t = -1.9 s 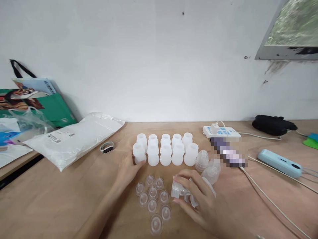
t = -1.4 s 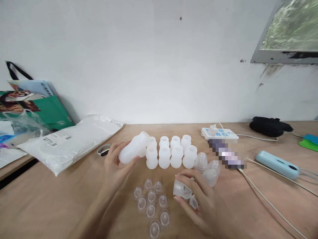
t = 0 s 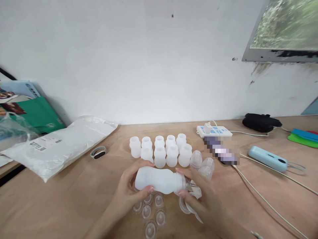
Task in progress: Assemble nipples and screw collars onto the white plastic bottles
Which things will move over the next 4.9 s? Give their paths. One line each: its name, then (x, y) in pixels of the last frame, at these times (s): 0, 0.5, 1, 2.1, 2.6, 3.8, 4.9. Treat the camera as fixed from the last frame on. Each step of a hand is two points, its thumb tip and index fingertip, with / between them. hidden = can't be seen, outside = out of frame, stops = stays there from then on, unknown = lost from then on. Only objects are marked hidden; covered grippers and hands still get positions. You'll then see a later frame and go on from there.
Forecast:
white plastic bottle: (156, 181) (159, 169) (157, 171) (161, 181) (164, 184) (155, 173) (152, 182)
screw collar with clear nipple: (181, 184) (178, 167) (177, 169) (183, 180) (189, 183) (177, 166) (175, 178)
clear dome cap: hidden hidden hidden hidden hidden (192, 162) (186, 177)
left hand: (156, 183)/(154, 170) (156, 176)/(154, 162) (154, 176)/(152, 162) (162, 191)/(159, 170) (164, 195)/(161, 177) (155, 180)/(149, 167) (153, 183)/(148, 175)
right hand: (181, 187)/(177, 173) (190, 167)/(177, 180) (184, 181)/(177, 170) (180, 181)/(182, 178) (193, 170)/(188, 180) (197, 162)/(195, 154) (182, 185)/(181, 171)

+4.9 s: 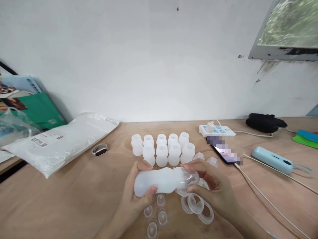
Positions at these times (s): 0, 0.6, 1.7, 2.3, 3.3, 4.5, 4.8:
white plastic bottle: (156, 182) (156, 183) (135, 156) (136, 159) stops
screw collar with clear nipple: (179, 178) (179, 179) (133, 150) stops
clear dome cap: (190, 177) (190, 178) (132, 146) stops
translucent screw collar: (182, 187) (182, 187) (182, 187) (182, 187) (178, 182) (174, 184) (174, 185)
clear silicone nipple: hidden hidden (145, 184) (145, 184) (161, 175) (174, 184) (175, 185)
left hand: (156, 182)/(150, 174) (157, 186)/(152, 175) (142, 160)/(137, 154) (140, 160)/(140, 159) (162, 176)/(160, 177) (175, 193)/(173, 183) (176, 194)/(172, 184)
right hand: (185, 185)/(185, 170) (185, 186)/(185, 171) (194, 171)/(191, 170) (179, 187)/(181, 185) (183, 189)/(179, 176) (177, 191)/(173, 182) (185, 189)/(175, 188)

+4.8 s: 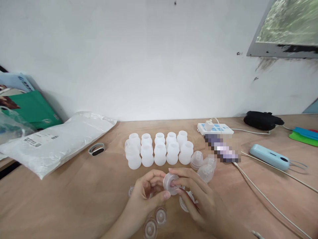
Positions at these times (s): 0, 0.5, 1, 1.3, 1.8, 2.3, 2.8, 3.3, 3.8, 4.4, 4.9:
white plastic bottle: (134, 139) (134, 139) (134, 139) (134, 139) (134, 139) (134, 139) (134, 139) (125, 143) (114, 148) (149, 187) (154, 190)
translucent screw collar: (171, 184) (170, 189) (171, 197) (171, 200) (169, 199) (169, 198) (174, 190) (172, 185) (178, 178) (172, 185) (178, 184)
clear silicone nipple: (172, 185) (172, 189) (175, 197) (177, 198) (178, 198) (178, 195) (183, 189) (182, 184) (187, 179) (180, 186) (185, 184)
left hand: (174, 194)/(170, 183) (178, 204)/(169, 180) (179, 209)/(177, 192) (178, 214)/(176, 195) (174, 212)/(175, 189) (175, 211)/(174, 185) (120, 140)/(119, 135) unknown
right hand: (183, 188)/(173, 187) (182, 191)/(174, 194) (182, 191)/(177, 193) (186, 195)/(182, 199) (193, 198)/(188, 203) (181, 199)/(177, 188) (178, 198)/(176, 180) (176, 191)/(174, 177) (181, 183)/(180, 166) (177, 191)/(171, 180) (186, 170)/(179, 182)

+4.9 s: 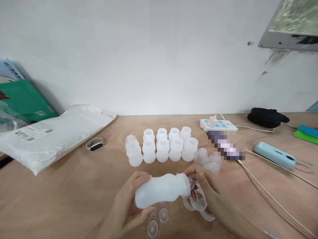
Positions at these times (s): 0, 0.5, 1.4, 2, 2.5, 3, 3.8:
white plastic bottle: (158, 190) (153, 182) (162, 194) (161, 195) (158, 196) (156, 197) (151, 188)
translucent screw collar: (184, 185) (176, 175) (186, 187) (185, 188) (185, 187) (185, 187) (176, 177)
clear silicone nipple: (192, 184) (185, 173) (190, 181) (194, 187) (194, 183) (195, 183) (186, 175)
clear dome cap: hidden hidden (213, 162) (213, 162) (213, 162) (209, 158) (190, 175)
left hand: (151, 202)/(152, 180) (143, 189)/(142, 173) (150, 206)/(157, 193) (154, 211)/(154, 185) (152, 212)/(148, 187) (149, 213)/(146, 189) (144, 200)/(139, 179)
right hand: (194, 169)/(184, 181) (190, 185)/(188, 185) (184, 180)/(190, 192) (182, 187)/(182, 188) (195, 173)/(190, 168) (204, 153)/(201, 151) (195, 179)/(189, 166)

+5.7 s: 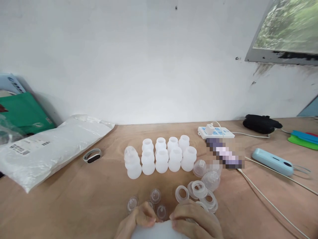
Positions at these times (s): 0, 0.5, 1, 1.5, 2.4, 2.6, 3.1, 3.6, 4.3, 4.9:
white plastic bottle: (133, 167) (133, 167) (133, 167) (133, 167) (137, 155) (136, 151) (135, 147) stops
white plastic bottle: hidden hidden (122, 183) (122, 174) (131, 170) (134, 168) (134, 164) stops
screw collar with clear nipple: (131, 157) (131, 157) (131, 157) (131, 157) (135, 147) (135, 145) (134, 141) stops
clear dome cap: (130, 152) (130, 152) (130, 152) (130, 152) (134, 144) (134, 141) (133, 138) stops
translucent screw collar: hidden hidden (136, 170) (113, 163) (129, 162) (131, 158) (132, 154) stops
clear silicone nipple: hidden hidden (141, 165) (109, 158) (127, 158) (129, 154) (131, 150) stops
clear dome cap: hidden hidden (142, 164) (108, 157) (127, 157) (129, 154) (131, 149) stops
clear silicone nipple: (155, 196) (155, 196) (155, 196) (155, 196) (155, 196) (155, 196) (155, 196) (155, 196) (155, 196) (168, 192)

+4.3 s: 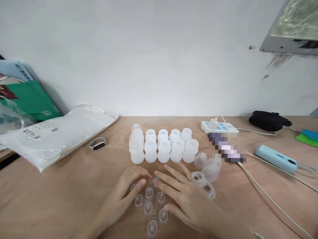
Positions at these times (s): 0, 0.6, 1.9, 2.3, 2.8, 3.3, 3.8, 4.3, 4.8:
white plastic bottle: (151, 151) (151, 151) (151, 151) (151, 151) (151, 151) (151, 151) (150, 155) (145, 166) (147, 166)
clear silicone nipple: (156, 182) (168, 180) (168, 180) (169, 180) (169, 179) (169, 180) (170, 182) (170, 182) (173, 176)
translucent screw collar: hidden (181, 183) (168, 181) (169, 181) (169, 181) (169, 182) (170, 183) (170, 183) (172, 177)
left hand: (145, 178)/(151, 182) (144, 178)/(150, 182) (170, 207)/(177, 189) (171, 207)/(175, 188) (167, 208)/(176, 187) (169, 213)/(177, 187) (149, 178)/(151, 166) (138, 170)/(138, 160) (139, 165)/(140, 159)
right hand: (162, 205)/(153, 183) (180, 185)/(173, 178) (171, 173)/(170, 179) (174, 170)/(173, 179) (202, 161)/(200, 166) (162, 153)/(159, 151) (159, 148)/(158, 154) (172, 186)/(169, 168) (176, 181)/(170, 178)

